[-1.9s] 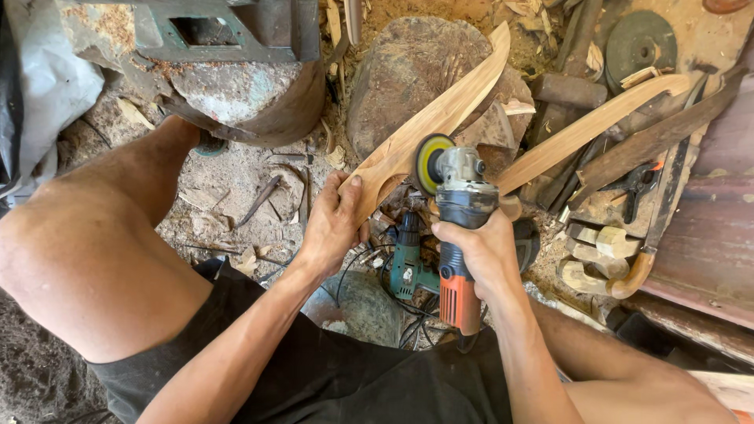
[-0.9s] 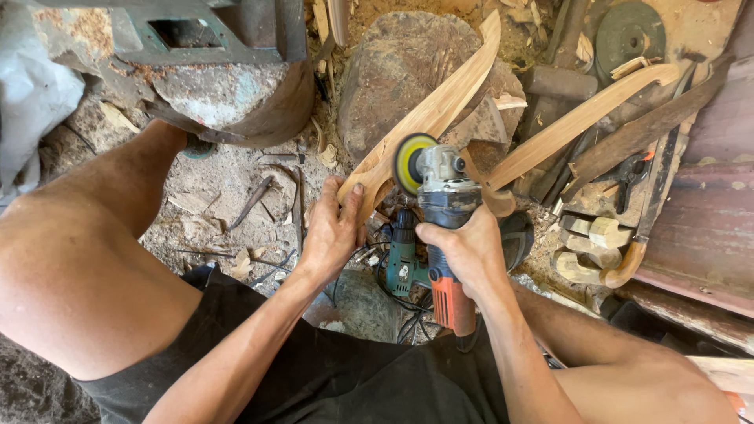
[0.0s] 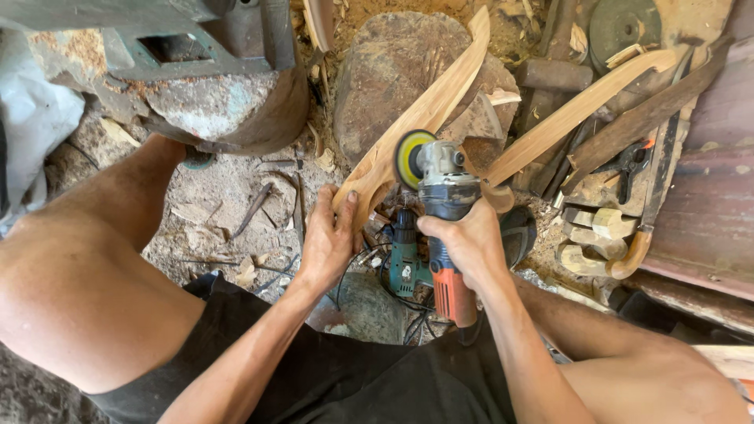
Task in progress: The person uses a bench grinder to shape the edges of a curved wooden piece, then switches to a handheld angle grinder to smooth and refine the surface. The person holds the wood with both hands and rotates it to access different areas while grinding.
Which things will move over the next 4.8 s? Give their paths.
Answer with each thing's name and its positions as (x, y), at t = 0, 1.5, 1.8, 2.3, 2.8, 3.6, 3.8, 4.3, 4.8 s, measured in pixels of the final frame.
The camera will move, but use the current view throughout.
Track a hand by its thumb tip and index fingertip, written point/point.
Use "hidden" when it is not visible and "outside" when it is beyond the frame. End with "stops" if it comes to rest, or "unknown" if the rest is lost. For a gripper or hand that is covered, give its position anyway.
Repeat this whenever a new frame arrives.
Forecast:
curved wooden sheath piece: (417, 120) (421, 120) (415, 118) (412, 128) (411, 128) (385, 146) (377, 149) (369, 162) (368, 158)
orange and black angle grinder: (448, 212) (451, 213) (455, 201) (426, 226) (432, 219) (476, 203) (445, 214) (430, 216) (398, 237)
left hand: (354, 195)/(345, 192) (356, 195)/(348, 193) (347, 197)/(346, 199) (336, 204)/(327, 192) (330, 207)/(329, 200) (303, 213)/(307, 207) (286, 218)/(287, 204) (279, 219)/(278, 212) (279, 224)/(273, 214)
right hand: (421, 230)/(434, 205) (422, 230)/(436, 203) (430, 220)/(444, 196) (407, 246)/(430, 213) (413, 242)/(432, 207) (446, 212)/(461, 194) (419, 237)/(435, 206) (408, 238)/(429, 211) (382, 265)/(406, 227)

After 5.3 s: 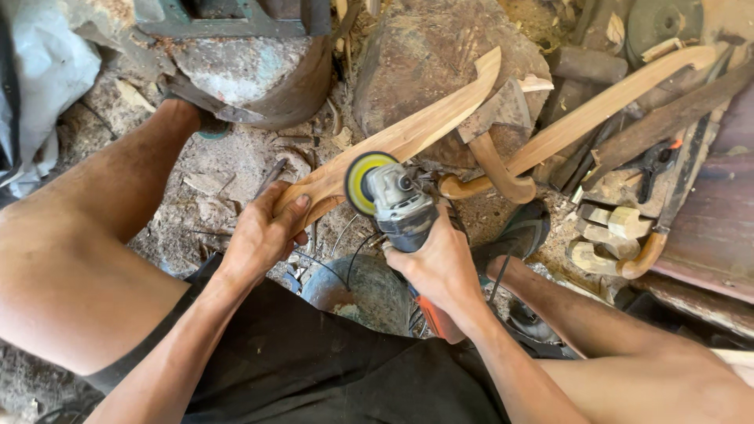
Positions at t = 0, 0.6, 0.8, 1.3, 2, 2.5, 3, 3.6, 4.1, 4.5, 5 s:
curved wooden sheath piece: (401, 138) (395, 143) (400, 140) (403, 141) (414, 133) (417, 133) (417, 129) (406, 137) (414, 129) stops
orange and black angle grinder: (409, 230) (446, 213) (406, 231) (417, 235) (431, 236) (444, 229) (438, 225) (508, 212) (436, 237) (443, 231) (428, 234)
left hand: (306, 200)/(299, 192) (304, 203)/(293, 192) (306, 203)/(301, 199) (319, 213)/(307, 199) (348, 216)/(333, 199) (350, 221)/(335, 201) (351, 223)/(336, 204) (320, 199)/(351, 204) (333, 196)/(336, 189) (333, 197)/(336, 191) (336, 201)/(331, 186)
right hand: (395, 254)/(422, 214) (421, 236)/(444, 202) (393, 255)/(417, 219) (397, 259)/(421, 220) (407, 257)/(424, 227) (414, 251)/(431, 220) (411, 247)/(426, 219) (478, 220)/(489, 208) (410, 261)/(421, 231) (412, 256)/(425, 226) (405, 260)/(414, 228)

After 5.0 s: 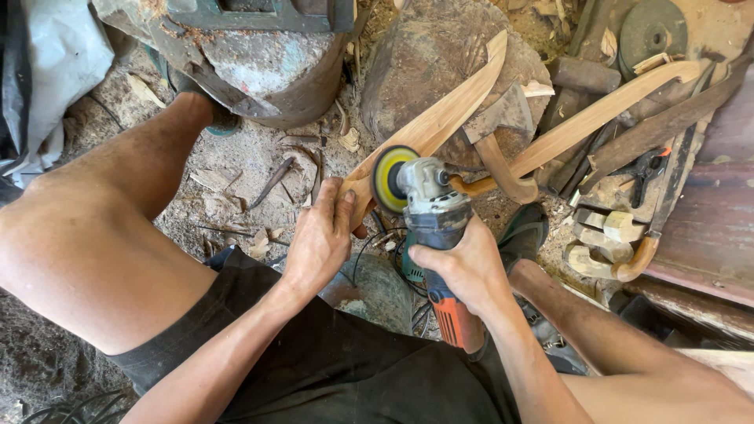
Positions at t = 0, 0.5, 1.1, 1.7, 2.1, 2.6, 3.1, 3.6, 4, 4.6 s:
orange and black angle grinder: (439, 230) (513, 211) (445, 239) (448, 233) (448, 236) (464, 218) (452, 223) (453, 217) (508, 206) (481, 216)
left hand: (352, 193)/(345, 179) (366, 214)/(366, 193) (350, 185)/(355, 175) (350, 181)/(359, 176) (337, 172)/(363, 188) (341, 172)/(362, 187) (350, 180)/(352, 172) (349, 183)/(348, 174) (374, 219)/(378, 194) (364, 203)/(362, 190)
right hand: (417, 254)/(426, 223) (483, 222)/(495, 207) (423, 266)/(434, 231) (424, 259)/(435, 223) (423, 262)/(434, 226) (437, 243)/(447, 215) (427, 250)/(439, 218) (429, 242)/(440, 214) (482, 214)/(492, 199) (455, 234)/(469, 210)

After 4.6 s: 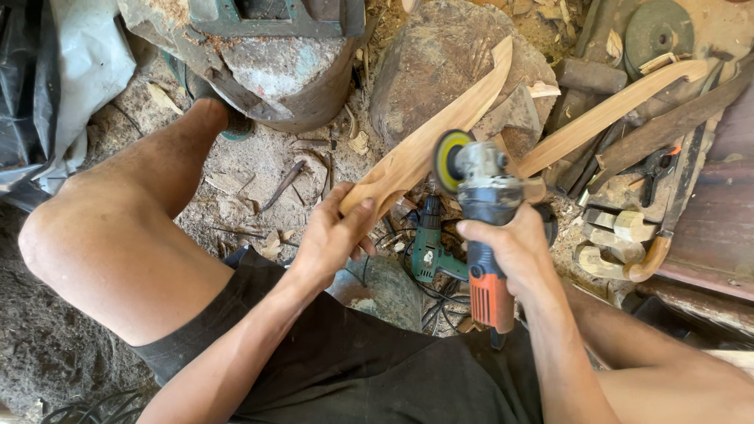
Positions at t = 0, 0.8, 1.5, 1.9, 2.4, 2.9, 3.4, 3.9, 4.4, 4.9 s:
orange and black angle grinder: (487, 213) (454, 213) (441, 218) (493, 196) (455, 215) (471, 205) (474, 203) (448, 220) (462, 212) (481, 206)
left hand: (371, 202)/(369, 190) (354, 201)/(354, 195) (353, 198)/(350, 191) (351, 200)/(349, 194) (349, 201)/(345, 193) (350, 208)/(344, 198) (352, 204)/(349, 200) stops
right hand: (461, 231)/(475, 208) (431, 238)/(454, 204) (427, 243)/(451, 208) (464, 214)/(479, 193) (435, 233)/(455, 199) (448, 224)/(467, 195) (448, 224)/(469, 199) (429, 241)/(452, 209) (441, 236)/(463, 204) (454, 224)/(476, 200)

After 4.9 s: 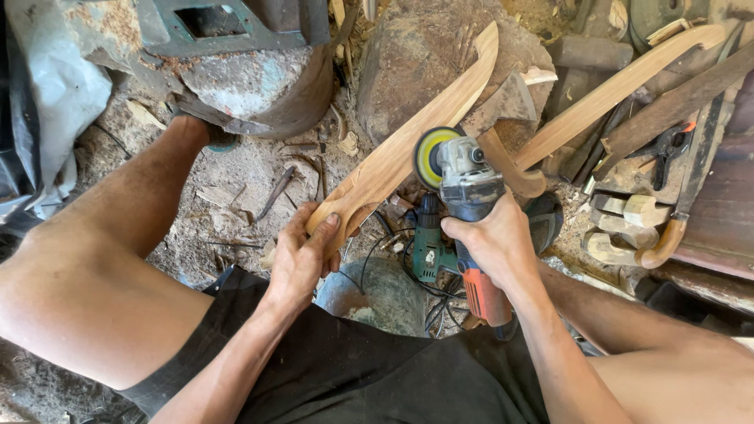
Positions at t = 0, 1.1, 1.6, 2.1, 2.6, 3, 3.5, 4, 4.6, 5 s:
curved wooden sheath piece: (412, 132) (411, 129) (408, 142) (403, 150) (405, 148) (396, 149) (403, 146) (406, 150) (403, 150) (403, 140)
orange and black angle grinder: (471, 206) (463, 198) (435, 223) (501, 193) (474, 204) (541, 181) (536, 196) (531, 197) (514, 197) (450, 221)
left hand: (336, 215)/(335, 209) (329, 216)/(321, 203) (320, 217)/(323, 216) (316, 217)/(321, 214) (311, 208)/(316, 206) (305, 207)/(326, 216) (314, 213)/(316, 208) (321, 221)/(321, 214) (321, 217)/(321, 206) (324, 219)/(310, 202)
right hand: (443, 227)/(466, 199) (442, 221)/(462, 190) (422, 250)/(448, 203) (469, 212)/(488, 183) (454, 221)/(483, 189) (510, 191)/(522, 181) (508, 203)/(519, 194) (502, 205)/(514, 194) (486, 208)/(497, 195) (431, 249)/(459, 211)

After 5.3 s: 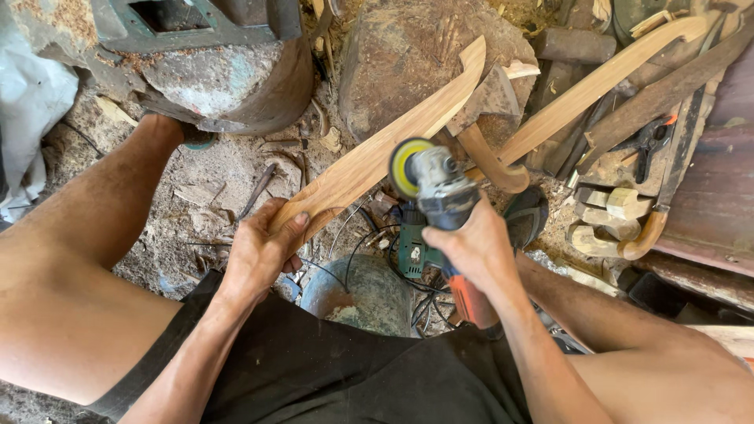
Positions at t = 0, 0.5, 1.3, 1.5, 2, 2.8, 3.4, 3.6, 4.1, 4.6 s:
orange and black angle grinder: (449, 212) (418, 229) (433, 226) (418, 233) (427, 232) (481, 212) (443, 229) (426, 232) (433, 226) (436, 228)
left hand: (304, 221)/(290, 204) (307, 219)/(298, 206) (314, 223)/(292, 206) (313, 223)/(295, 208) (314, 225)/(295, 208) (303, 216)/(317, 221) (303, 216)/(299, 206) stops
right hand: (425, 237)/(451, 199) (403, 257)/(430, 220) (409, 255)/(437, 217) (400, 260)/(427, 223) (404, 260)/(431, 222) (448, 230)/(462, 208) (417, 254)/(436, 216) (403, 260)/(426, 218) (406, 253)/(429, 214) (415, 249)/(445, 208)

